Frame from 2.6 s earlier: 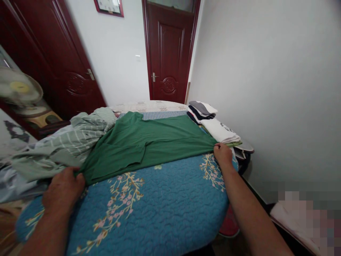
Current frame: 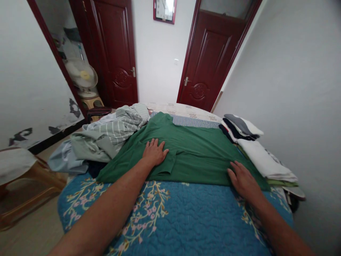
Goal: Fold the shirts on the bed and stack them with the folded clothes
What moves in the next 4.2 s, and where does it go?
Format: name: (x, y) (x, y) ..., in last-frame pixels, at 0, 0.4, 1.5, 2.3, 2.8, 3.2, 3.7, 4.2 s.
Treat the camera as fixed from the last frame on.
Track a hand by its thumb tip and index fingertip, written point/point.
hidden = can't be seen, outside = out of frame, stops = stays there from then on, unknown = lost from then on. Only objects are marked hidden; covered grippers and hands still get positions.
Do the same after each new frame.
green T-shirt: (184, 153) (181, 154) (178, 160) (178, 159) (177, 157) (180, 159) (181, 155) (182, 155)
right hand: (229, 170)/(229, 163) (184, 150)/(183, 143) (194, 128)/(194, 127) (195, 126)/(195, 126) (204, 131)/(205, 128) (205, 129)/(206, 126) (178, 125)/(178, 122) (172, 124)/(170, 122)

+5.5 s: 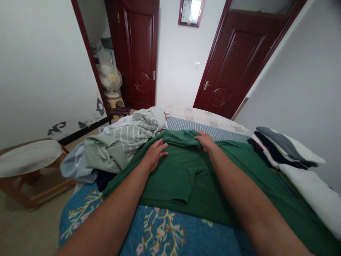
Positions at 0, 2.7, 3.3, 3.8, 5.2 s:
green T-shirt: (202, 174) (198, 178) (192, 174) (201, 176) (194, 176)
left hand: (167, 144)/(165, 138) (153, 153)/(154, 147) unknown
right hand: (194, 137)/(193, 131) (291, 194)/(283, 188) (298, 205)/(288, 200) (309, 203)/(300, 198) (318, 204)/(317, 197)

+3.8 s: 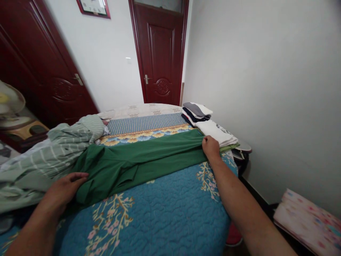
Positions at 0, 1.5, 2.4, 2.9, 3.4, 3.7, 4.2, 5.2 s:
green T-shirt: (142, 159) (139, 162) (137, 161) (138, 163) (136, 163) (137, 162) (147, 161) (153, 159)
left hand: (89, 177)/(88, 176) (141, 163)/(143, 163) (141, 163)/(145, 163) (142, 163)/(144, 164) (142, 163)/(145, 164) (143, 164)/(145, 165) (142, 166)/(145, 161) (84, 150)/(88, 151)
right hand: (205, 139)/(204, 139) (208, 138)/(209, 134) unknown

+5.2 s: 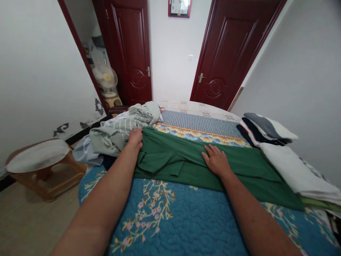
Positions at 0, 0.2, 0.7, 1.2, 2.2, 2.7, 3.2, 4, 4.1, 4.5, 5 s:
left hand: (147, 128)/(148, 129) (148, 130)/(146, 126) (160, 129)/(158, 127) unknown

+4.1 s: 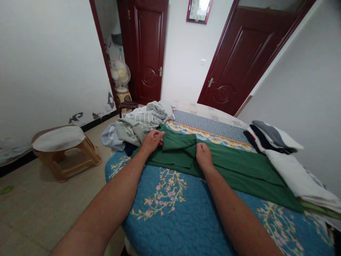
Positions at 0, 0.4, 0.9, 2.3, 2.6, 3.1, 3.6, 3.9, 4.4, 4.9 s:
green T-shirt: (208, 161) (208, 161) (206, 160) (206, 159) (205, 158) (204, 157) (199, 155) (197, 156) (198, 156) (202, 158)
left hand: (164, 133)/(162, 136) (166, 148)/(168, 134) (166, 142)/(168, 136) (160, 141)/(163, 131) (159, 143)/(163, 134) (156, 144)/(159, 138) (182, 147)/(181, 140) (182, 149)/(173, 138) (183, 148)/(170, 140) (183, 144)/(177, 136)
right hand: (198, 143)/(195, 147) (193, 146)/(191, 146) (192, 148)/(190, 144) (191, 147)/(191, 140) (193, 146)/(190, 144) (194, 150)/(189, 145) (185, 151)/(191, 142) (201, 156)/(209, 150) (248, 171)/(256, 169) (221, 160)/(218, 151)

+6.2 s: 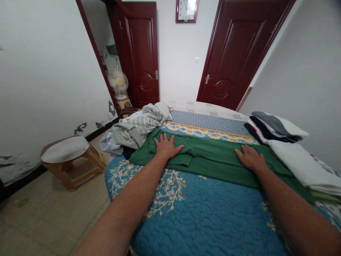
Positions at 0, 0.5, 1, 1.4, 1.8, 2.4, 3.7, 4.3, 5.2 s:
green T-shirt: (205, 158) (203, 156) (201, 156) (201, 155) (200, 156) (201, 154) (205, 158) (202, 157) (197, 152)
left hand: (184, 146)/(173, 136) (184, 145)/(173, 136) (179, 146)/(171, 137) (177, 145)/(166, 136) (169, 150)/(157, 139) (163, 158)/(152, 147) (179, 154)/(179, 144) (190, 161)/(189, 146) (190, 160)/(191, 149)
right hand: (236, 150)/(241, 146) (249, 149)/(254, 149) (248, 150)/(250, 152) (247, 152)/(248, 152) (250, 152)/(251, 153) (248, 160)/(255, 157) (227, 165)/(228, 157) (198, 164)/(197, 154) (201, 161)/(207, 151)

